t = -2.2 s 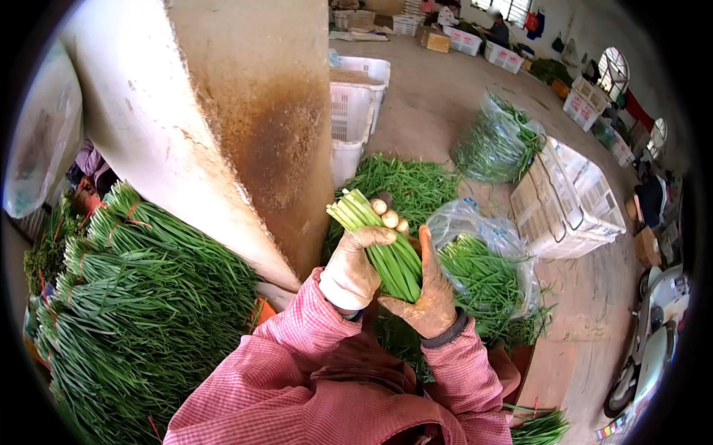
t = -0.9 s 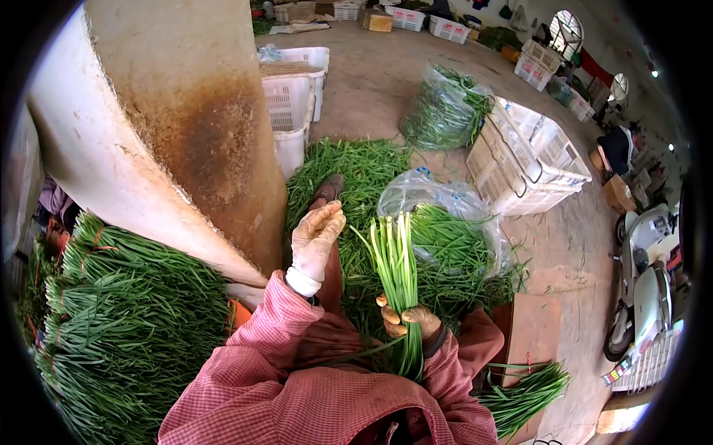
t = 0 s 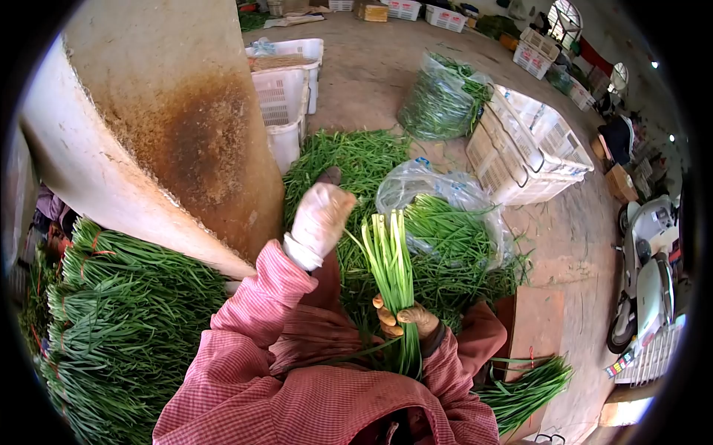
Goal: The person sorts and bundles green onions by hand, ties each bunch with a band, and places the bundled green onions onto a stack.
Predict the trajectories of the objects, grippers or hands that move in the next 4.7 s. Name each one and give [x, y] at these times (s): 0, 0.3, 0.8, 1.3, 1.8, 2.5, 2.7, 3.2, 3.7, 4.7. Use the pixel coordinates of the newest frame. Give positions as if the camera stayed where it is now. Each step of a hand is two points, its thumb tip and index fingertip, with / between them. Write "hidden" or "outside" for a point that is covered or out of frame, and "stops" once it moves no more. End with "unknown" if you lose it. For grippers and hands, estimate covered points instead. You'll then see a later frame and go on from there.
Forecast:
small handful of green onions: [397, 284] [396, 278] [393, 284] [398, 285] [404, 280] [417, 287] [415, 282] [415, 298] [413, 279] [540, 405]
left hand: [347, 201]/[348, 200] [378, 245]/[375, 226] [372, 254]/[373, 248] [333, 200]/[338, 198] [399, 273]/[411, 262] [429, 279]/[432, 266] [427, 271]/[436, 250] [423, 273]/[430, 255] [413, 242]/[423, 229] [551, 357]/[544, 348]
right hand: [402, 316]/[374, 300] [394, 304]/[375, 290] [386, 311]/[371, 295] [392, 311]/[383, 296] [389, 305]/[384, 290] [421, 258]/[426, 254] [435, 210]/[430, 216] [398, 241]/[409, 236] [439, 236]/[455, 210] [540, 401]/[542, 403]

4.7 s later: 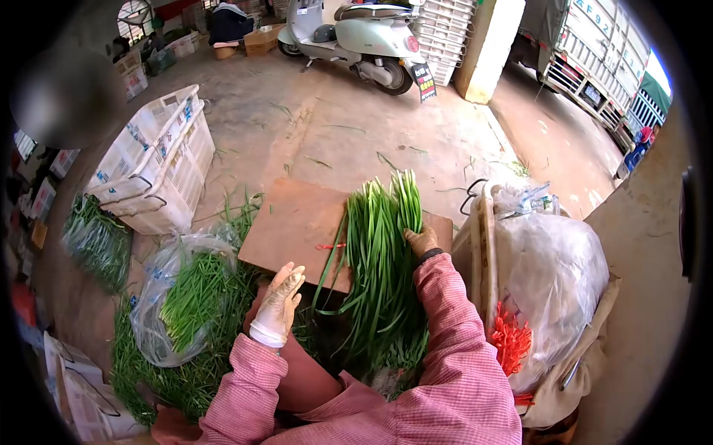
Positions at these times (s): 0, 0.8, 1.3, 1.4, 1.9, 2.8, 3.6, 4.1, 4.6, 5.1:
large bundle of green onions: [375, 254] [370, 270] [363, 234] [366, 235] [369, 233] [372, 249] [371, 257] [370, 254] [371, 252] [363, 253]
red tie band: [331, 246] [331, 246] [331, 246] [331, 246] [331, 246] [331, 246] [331, 246] [403, 240] [401, 221] [395, 206]
left hand: [291, 277]/[293, 265] [199, 344]/[199, 306] [349, 236]/[315, 224] [371, 223]/[334, 218] [379, 238]/[336, 214] [382, 235]/[338, 213] [379, 245]/[337, 222] [379, 246]/[338, 220] [380, 245]/[338, 221] [321, 255]/[320, 239]
right hand: [402, 229]/[408, 223] [388, 230]/[400, 222] [379, 234]/[400, 218] [381, 238]/[406, 218] [351, 258]/[391, 236] [415, 287]/[430, 269] [405, 251]/[409, 255] [426, 242]/[429, 252] [411, 223]/[408, 226] [405, 216]/[402, 221]

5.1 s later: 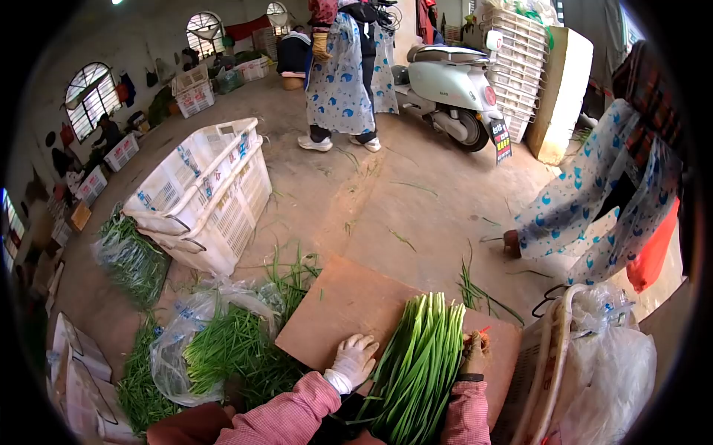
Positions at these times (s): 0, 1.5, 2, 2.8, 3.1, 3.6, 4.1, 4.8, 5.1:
red tie band: [474, 334] [440, 320] [447, 327] [403, 324] [405, 327] [407, 329] [426, 338] [401, 353] [396, 361]
left hand: [373, 361]/[376, 343] [377, 337]/[373, 321] [375, 339]/[363, 337] [409, 335]/[405, 334] [408, 334]/[404, 331] [408, 340]/[413, 337] [417, 342]/[416, 341] [427, 349]/[428, 346] [411, 354]/[408, 349]
right hand: [478, 331]/[473, 337] [464, 335]/[461, 334] [464, 337]/[461, 333] [439, 341]/[438, 335] [418, 338]/[419, 336] [420, 342]/[421, 339] [434, 335]/[473, 307] [414, 375]/[431, 343] [437, 345]/[409, 342]

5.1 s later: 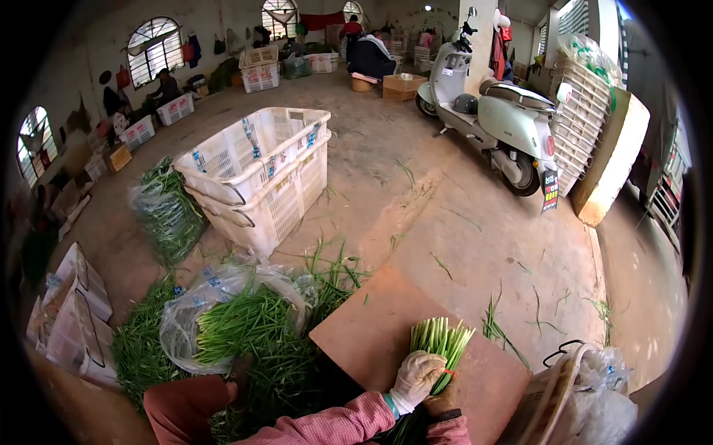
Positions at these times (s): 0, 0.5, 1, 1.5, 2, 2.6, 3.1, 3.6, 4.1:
large bundle of green onions: [432, 378] [436, 377] [432, 394] [428, 392] [480, 405] [529, 392] [390, 347] [400, 355] [408, 349]
red tie band: [448, 372] [458, 374] [468, 376] [449, 373] [453, 363] [440, 379] [366, 351] [364, 361] hidden
left hand: [443, 371]/[441, 366] [465, 368]/[464, 364] [470, 385]/[477, 354] [437, 368]/[408, 345] [419, 380]/[480, 375] [419, 379]/[463, 382] [355, 419]/[365, 387] [363, 356]/[367, 331] [360, 352]/[361, 346]
right hand: [458, 370]/[434, 362] [447, 371]/[449, 364] [465, 380]/[457, 375] [456, 377]/[455, 369] [458, 353]/[460, 355] [455, 367]/[468, 361] [374, 350]/[365, 341] [357, 372]/[353, 377] [383, 303]/[377, 315]

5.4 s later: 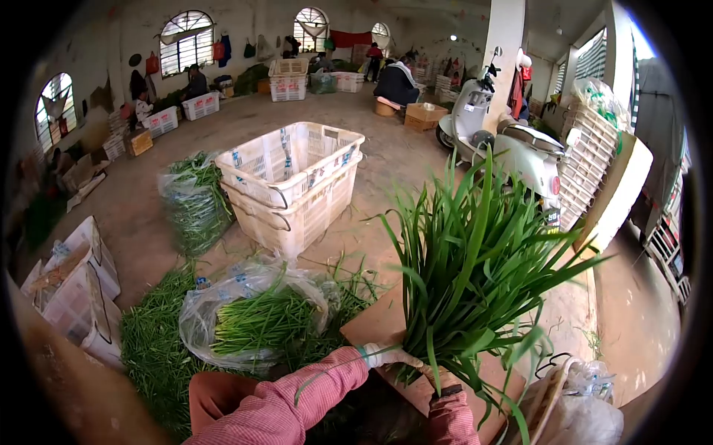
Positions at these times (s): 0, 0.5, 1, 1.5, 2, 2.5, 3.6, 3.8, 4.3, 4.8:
large bundle of green onions: [462, 289] [446, 397] [340, 434] outside outside outside [220, 413] [237, 436] outside outside
red tie band: hidden [414, 334] [354, 388] outside outside outside [175, 343] [206, 384] [241, 406] [246, 421]
left hand: [422, 368]/[418, 341] [386, 363]/[393, 321] [314, 396]/[351, 394] outside/[364, 431] outside/[360, 435] outside/[362, 442] [196, 374]/[173, 311] [217, 426]/[217, 377] [251, 443]/[237, 402] outside/[245, 401]
right hand: [414, 368]/[424, 361] [426, 354]/[444, 330] [422, 385]/[433, 334] [494, 334]/[476, 336] [460, 404]/[456, 393] [425, 382]/[429, 363] [237, 434]/[270, 347] outside/[257, 427] outside/[319, 424] outside

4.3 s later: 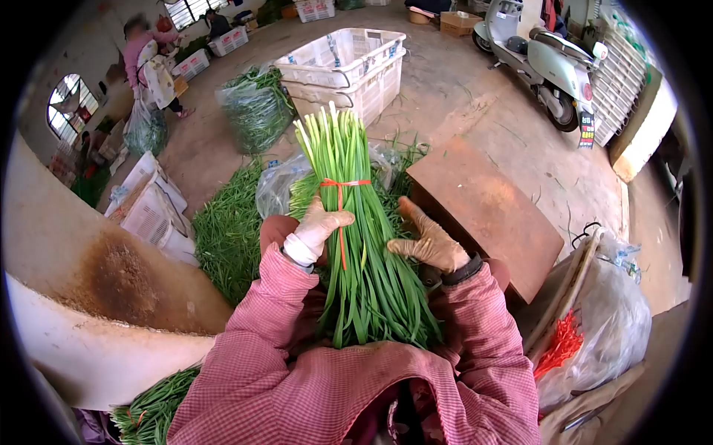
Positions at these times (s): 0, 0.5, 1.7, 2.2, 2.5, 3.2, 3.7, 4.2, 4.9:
large bundle of green onions: [354, 228] [357, 228] [377, 199] [381, 161] [369, 164] [247, 244] [300, 276] [284, 286] [276, 277]
red tie band: [343, 184] [351, 184] [370, 148] [368, 70] [354, 77] [270, 211] [303, 271] [301, 264] [286, 269]
left hand: [350, 217]/[337, 189] [357, 217]/[345, 186] [386, 184]/[360, 143] [370, 128]/[376, 127] [360, 133]/[360, 128] [238, 264]/[248, 215] [293, 303]/[278, 271] [261, 268]/[280, 267] [288, 287]/[268, 235]
right hand: [390, 251]/[404, 202] [384, 265]/[373, 216] [412, 166]/[433, 116] [371, 116]/[393, 91] [408, 179]/[407, 152] [354, 158]/[319, 143] [328, 228]/[323, 205] [314, 254]/[304, 245] [318, 280]/[317, 281]

